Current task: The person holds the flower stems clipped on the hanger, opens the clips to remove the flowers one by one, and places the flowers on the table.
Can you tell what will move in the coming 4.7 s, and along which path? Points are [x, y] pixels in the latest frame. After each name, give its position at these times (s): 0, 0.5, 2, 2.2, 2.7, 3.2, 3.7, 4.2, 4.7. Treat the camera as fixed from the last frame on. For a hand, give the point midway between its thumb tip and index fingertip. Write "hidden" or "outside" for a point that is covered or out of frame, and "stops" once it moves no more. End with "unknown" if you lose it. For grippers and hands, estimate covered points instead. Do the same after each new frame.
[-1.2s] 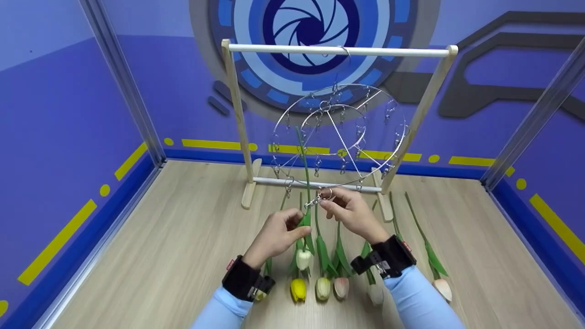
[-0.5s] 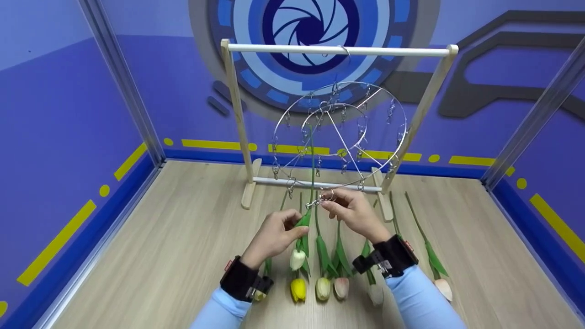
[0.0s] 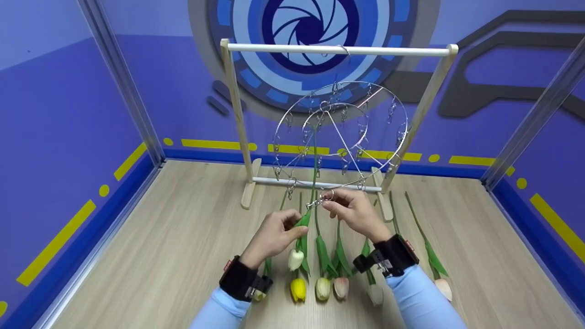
white tulip with green stem: [309, 210] [309, 210] [308, 211] [307, 211] [304, 212] [300, 212] [290, 210] [279, 210] [262, 207]
left hand: [309, 232] [308, 233] [306, 234] [306, 234] [302, 235] [298, 234] [291, 233] [282, 232] [268, 229]
right hand: [325, 205] [326, 205] [328, 207] [329, 206] [329, 206] [330, 203] [333, 200] [338, 203] [356, 212]

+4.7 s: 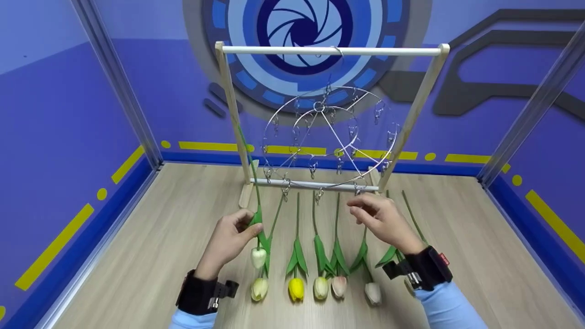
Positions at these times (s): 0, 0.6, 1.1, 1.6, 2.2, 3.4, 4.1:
white tulip with green stem: [259, 207] [241, 206] [236, 210] [237, 216] [243, 226] [252, 243] [253, 245]
left hand: [265, 229] [250, 225] [244, 229] [244, 234] [248, 242] [252, 255] [256, 257]
right hand: [352, 211] [382, 206] [396, 213] [395, 222] [378, 227] [346, 240] [344, 243]

